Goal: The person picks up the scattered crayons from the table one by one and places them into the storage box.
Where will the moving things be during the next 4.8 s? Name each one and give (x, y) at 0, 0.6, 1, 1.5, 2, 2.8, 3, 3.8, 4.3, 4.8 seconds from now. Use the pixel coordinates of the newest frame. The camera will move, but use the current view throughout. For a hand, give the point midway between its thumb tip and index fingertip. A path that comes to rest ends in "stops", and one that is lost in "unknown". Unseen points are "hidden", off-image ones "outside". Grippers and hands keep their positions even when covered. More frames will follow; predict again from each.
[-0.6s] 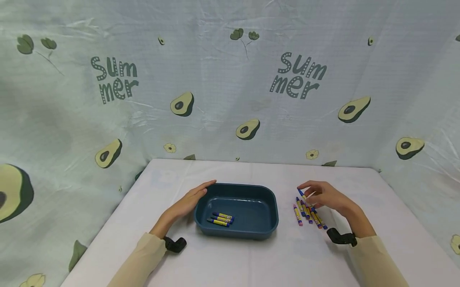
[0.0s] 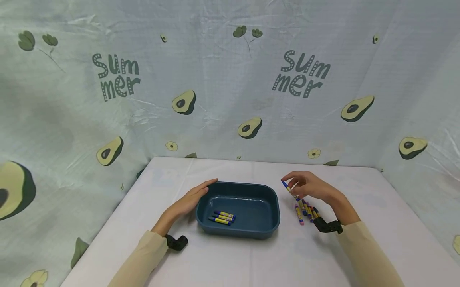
blue crayon with yellow wrapper: (290, 190) (260, 185) (241, 190) (229, 202) (226, 208) (224, 214) (224, 214) (228, 213) stops
right hand: (282, 187) (251, 183) (233, 189) (221, 200) (218, 207) (217, 211) (218, 211) (219, 208) (230, 197) (264, 189)

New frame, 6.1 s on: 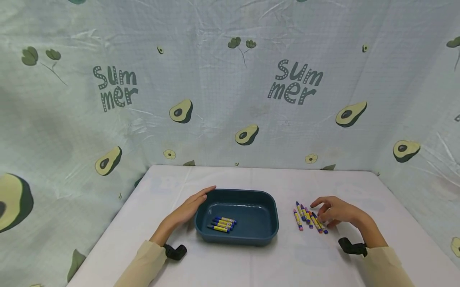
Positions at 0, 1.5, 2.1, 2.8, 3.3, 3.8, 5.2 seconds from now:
dark navy crayon with yellow wrapper: (321, 223) (324, 222) (324, 221) (325, 220) (325, 217) (323, 215) (292, 197)
right hand: (311, 213) (313, 216) (314, 217) (315, 216) (315, 213) (313, 211) (284, 195)

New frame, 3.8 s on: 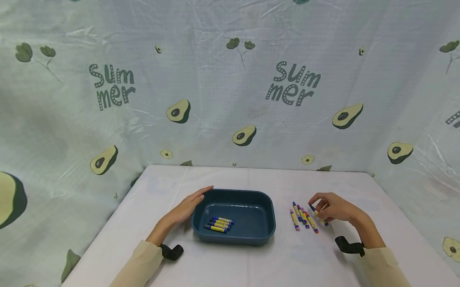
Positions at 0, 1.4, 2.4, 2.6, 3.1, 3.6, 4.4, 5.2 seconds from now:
dark navy crayon with yellow wrapper: (319, 215) (290, 198) (259, 198) (250, 199) (235, 205) (229, 214) (226, 217) (227, 217)
right hand: (310, 211) (281, 196) (249, 196) (240, 197) (225, 202) (218, 213) (217, 215) (228, 204)

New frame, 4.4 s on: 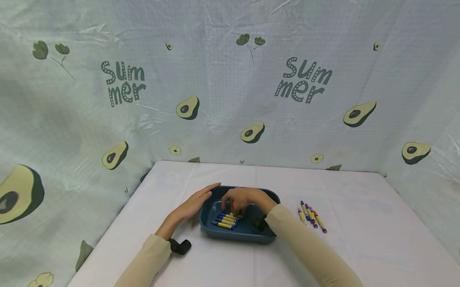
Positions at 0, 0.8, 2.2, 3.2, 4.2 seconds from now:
right hand: (225, 212) (236, 202) (311, 211) (314, 214) (315, 215)

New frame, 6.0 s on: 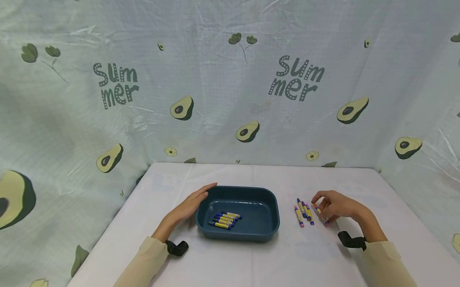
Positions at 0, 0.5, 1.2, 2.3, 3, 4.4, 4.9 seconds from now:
red-orange crayon with yellow wrapper: (321, 214) (320, 212) (309, 204) (270, 194) (247, 197) (234, 211) (234, 212)
right hand: (313, 211) (312, 209) (299, 202) (261, 191) (239, 196) (227, 211) (227, 210)

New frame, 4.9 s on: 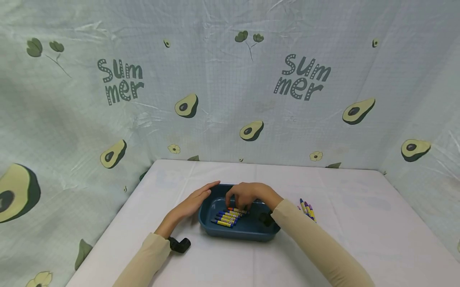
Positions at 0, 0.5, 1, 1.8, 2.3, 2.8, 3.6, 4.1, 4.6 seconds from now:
right hand: (230, 208) (243, 199) (275, 191) (306, 203) (307, 206) (308, 207) stops

